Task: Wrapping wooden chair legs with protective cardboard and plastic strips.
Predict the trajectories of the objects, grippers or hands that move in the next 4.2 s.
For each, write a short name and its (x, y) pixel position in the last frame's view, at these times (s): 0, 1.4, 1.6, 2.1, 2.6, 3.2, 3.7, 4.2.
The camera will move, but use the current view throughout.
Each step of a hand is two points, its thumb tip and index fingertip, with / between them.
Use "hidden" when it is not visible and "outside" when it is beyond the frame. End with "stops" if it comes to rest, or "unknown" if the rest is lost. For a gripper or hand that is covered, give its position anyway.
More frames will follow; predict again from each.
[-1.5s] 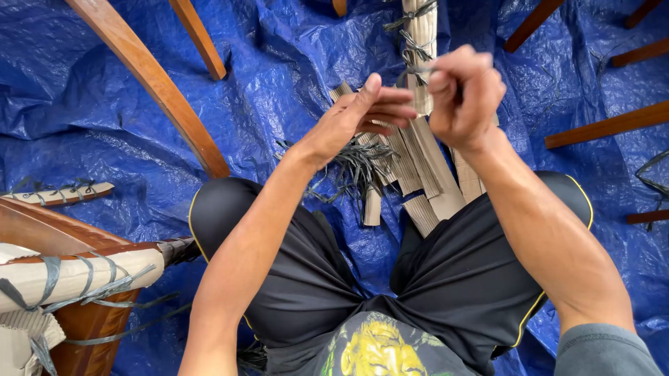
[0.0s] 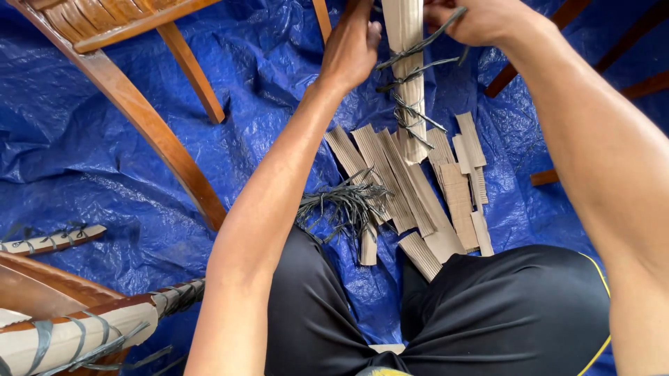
gray plastic strip: (441, 28) (440, 20) (425, 21) (392, 8) (412, 8) (431, 34) (425, 28) (431, 28)
left hand: (378, 22)/outside (377, 10)/(363, 19) (383, 23)/(369, 23) (407, 6)/outside (396, 3)/(393, 6) (345, 2)/(356, 2) outside outside
right hand: (436, 7)/(430, 12) (434, 4)/(421, 1) (429, 3)/outside (401, 25)/(403, 17) (415, 8)/(422, 6) (430, 8)/(431, 8) (443, 7)/(437, 14) (423, 3)/(429, 11)

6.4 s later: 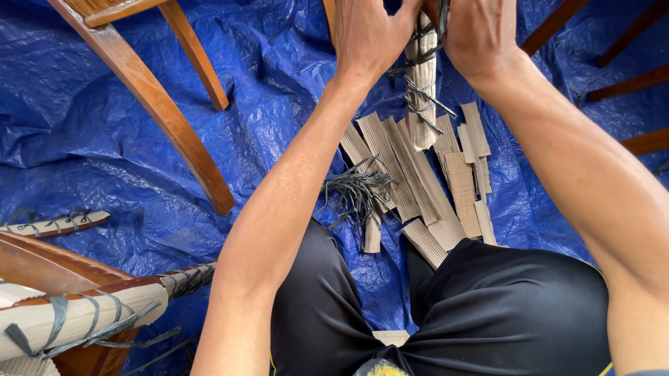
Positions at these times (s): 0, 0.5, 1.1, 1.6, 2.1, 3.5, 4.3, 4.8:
bundle of gray plastic strips: (355, 189) (355, 189) (355, 189) (355, 189) (335, 185) (369, 139) (371, 142) (363, 144)
gray plastic strip: (439, 19) (423, 17) (423, 7) hidden hidden hidden hidden hidden
gray plastic strip: hidden hidden hidden hidden hidden hidden (415, 141) (495, 73)
left hand: outside outside/(391, 7) outside/(365, 7) (354, 9)/(353, 29) (328, 205)/(329, 198) (346, 121)/(351, 127) (354, 128)/(359, 128) (340, 129)/(345, 124)

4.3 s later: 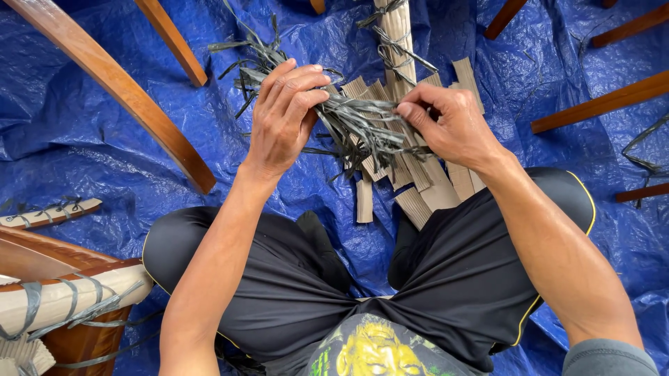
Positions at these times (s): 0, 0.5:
gray plastic strip: (387, 109) (461, 27)
right hand: (402, 108)/(403, 110) (530, 20)/(512, 48)

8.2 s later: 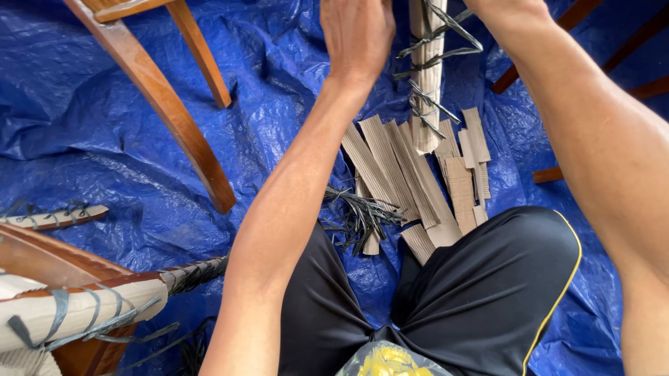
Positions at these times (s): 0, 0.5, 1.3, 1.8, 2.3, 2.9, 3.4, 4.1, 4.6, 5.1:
bundle of gray plastic strips: (353, 207) (353, 207) (327, 198) (351, 176) (369, 150) (370, 148) (372, 148) (359, 156) (346, 159) (321, 160)
gray plastic strip: hidden hidden hidden hidden hidden hidden hidden (435, 173) (475, 154) (507, 133)

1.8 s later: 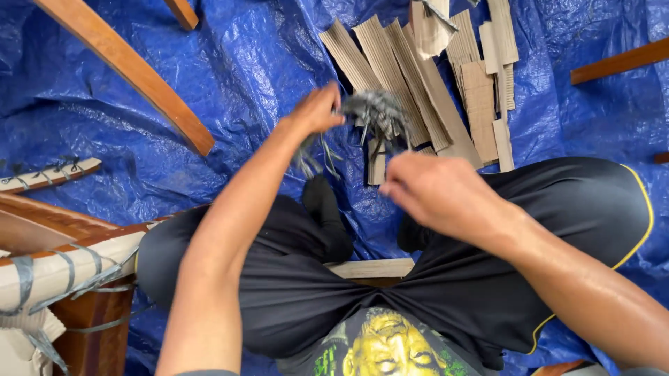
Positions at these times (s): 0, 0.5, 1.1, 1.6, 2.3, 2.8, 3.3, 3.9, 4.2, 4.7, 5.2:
bundle of gray plastic strips: (350, 113) (346, 80) (348, 76) (352, 77) (343, 88) (334, 92) (309, 96) (378, 150) (378, 150) (376, 139) (364, 152)
gray plastic strip: hidden hidden hidden hidden (432, 104) (484, 77) (531, 43) (446, 92) (400, 117) (348, 118) (350, 150)
left hand: (342, 124)/(336, 109) (323, 79)/(330, 61) (313, 79)/(318, 66) (317, 81)/(325, 69) (310, 88)/(324, 70) (307, 91)/(320, 77) (286, 94)/(306, 84) (383, 121)/(388, 77) (387, 124)/(390, 120) (356, 133)/(353, 133) (360, 158)/(358, 159)
right hand: (385, 198)/(399, 188) (463, 90)/(470, 87) (467, 91)/(475, 95) (416, 127)/(425, 124) (452, 109)/(454, 125) (569, 68)/(559, 105) (653, 64)/(622, 102) (482, 91)/(484, 113) (424, 115)/(427, 130) (482, 86)/(479, 97) (464, 125)/(468, 126)

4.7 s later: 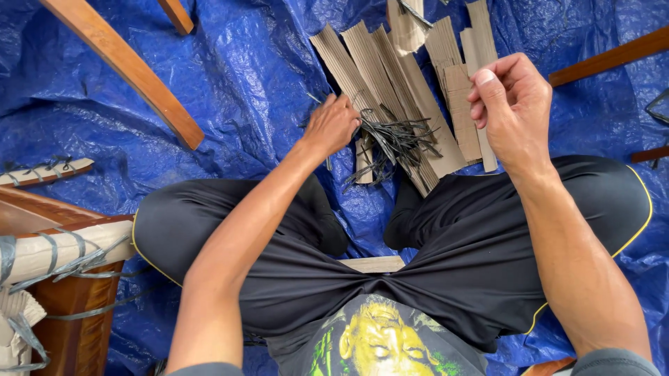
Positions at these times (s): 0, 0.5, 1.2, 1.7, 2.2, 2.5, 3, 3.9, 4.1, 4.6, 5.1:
bundle of gray plastic strips: (376, 132) (364, 146) (363, 165) (366, 160) stops
gray plastic strip: (350, 110) (351, 143) (350, 154) (323, 61) (313, 89) (289, 85) (235, 65) (74, 71) (54, 55) (68, 44) (74, 43)
long corrugated cardboard piece: (344, 73) (344, 73) (359, 78) (328, 107) (290, 147) (274, 153) (248, 124) (124, 121) (96, 107) (75, 112) (77, 116)
left hand: (358, 124)/(355, 124) (360, 151)/(358, 152) (356, 149)/(355, 152) (316, 62)/(324, 49) (329, 93)/(322, 41) (323, 83)/(321, 60) (261, 42)/(271, 40) (81, 40)/(55, 44) (53, 29)/(38, 36) (52, 23)/(68, 29) (60, 21)/(76, 23)
right hand: (483, 72)/(479, 82) (464, 114)/(467, 116) (381, 132)/(387, 124) (397, 99)/(382, 91) (366, 69)/(370, 70) (354, 62)/(355, 65) (321, 91)/(322, 81) (160, 64)/(168, 68) (121, 49)/(129, 54) (78, 16)/(94, 20) (67, 27)/(64, 8)

